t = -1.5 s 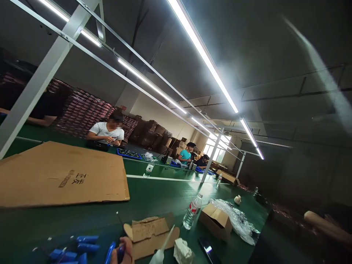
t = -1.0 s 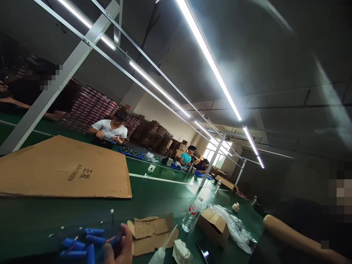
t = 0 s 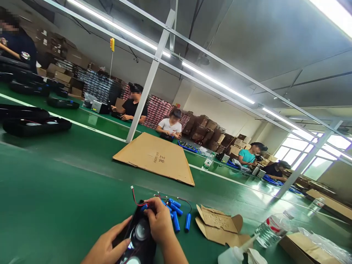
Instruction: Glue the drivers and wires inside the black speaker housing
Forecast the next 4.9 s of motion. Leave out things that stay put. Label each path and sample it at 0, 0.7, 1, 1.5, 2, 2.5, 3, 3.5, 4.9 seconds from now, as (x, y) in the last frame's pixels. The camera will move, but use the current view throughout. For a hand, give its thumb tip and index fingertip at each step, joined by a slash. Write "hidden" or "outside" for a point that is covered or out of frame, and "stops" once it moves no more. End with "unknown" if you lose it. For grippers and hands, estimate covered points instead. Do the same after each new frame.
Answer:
black speaker housing with two drivers: (137, 241) (138, 246) (138, 247) (139, 247) (138, 248) (139, 256) (139, 249) stops
translucent white glue bottle: (231, 257) (231, 257) (231, 257) (231, 257) (231, 257) (231, 257) (231, 257) (231, 257) (224, 248)
left hand: (128, 238)/(134, 217) (128, 239)/(134, 217) (128, 240)/(136, 217) (128, 241)/(136, 218) (126, 243)/(135, 220) (126, 244)/(135, 218) (125, 246)/(135, 219) (126, 245)/(135, 220) (130, 237)/(135, 218)
right hand: (149, 211)/(146, 203) (146, 209)/(142, 203) (146, 209)/(142, 204) (148, 209)/(144, 204) (146, 210)/(141, 206) (145, 212)/(142, 207) (146, 209)/(143, 204) (146, 211)/(141, 205) (218, 251)/(225, 246)

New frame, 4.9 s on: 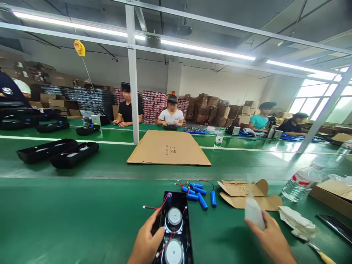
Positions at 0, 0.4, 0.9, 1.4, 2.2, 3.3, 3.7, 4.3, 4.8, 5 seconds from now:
translucent white glue bottle: (254, 213) (239, 199) (196, 204) (172, 196) (161, 196) (160, 196) (159, 196) (161, 199) (160, 197) (159, 197)
right hand: (248, 217)/(254, 210) (246, 206)/(246, 188) (204, 209)/(201, 183) (182, 202)/(169, 177) (175, 198)/(156, 181) (172, 198)/(155, 182) (173, 198)/(155, 183) (176, 200)/(157, 185) (173, 198)/(156, 184) (172, 197)/(155, 184)

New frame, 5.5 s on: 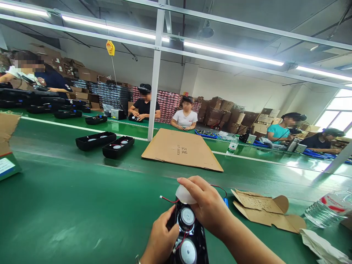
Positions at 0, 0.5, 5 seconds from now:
translucent white glue bottle: (186, 194) (186, 194) (306, 258)
right hand: (194, 196)/(178, 181) (194, 198)/(177, 182) (226, 200)/(225, 200)

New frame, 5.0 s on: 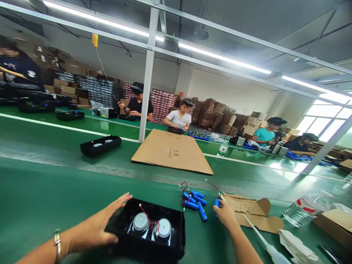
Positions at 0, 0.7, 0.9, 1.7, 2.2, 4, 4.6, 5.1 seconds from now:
blue battery with red wire: (218, 205) (197, 202) (185, 203) (165, 199) stops
translucent white glue bottle: (277, 257) (277, 257) (277, 257) hidden hidden hidden (245, 204) (224, 193)
right hand: (213, 205)/(212, 205) (202, 205)/(202, 195) (189, 204)/(189, 196) (169, 200)/(165, 194) (167, 200)/(162, 195) unknown

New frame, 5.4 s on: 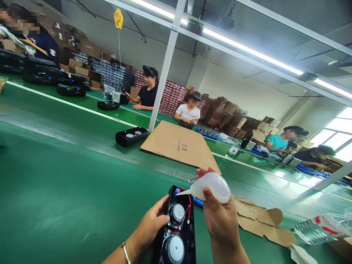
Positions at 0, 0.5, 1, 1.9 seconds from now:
translucent white glue bottle: (210, 188) (191, 184) (187, 184) (193, 187)
right hand: (206, 187)/(209, 171) (184, 186)/(188, 171) (180, 187)/(185, 168) (185, 189)/(189, 174)

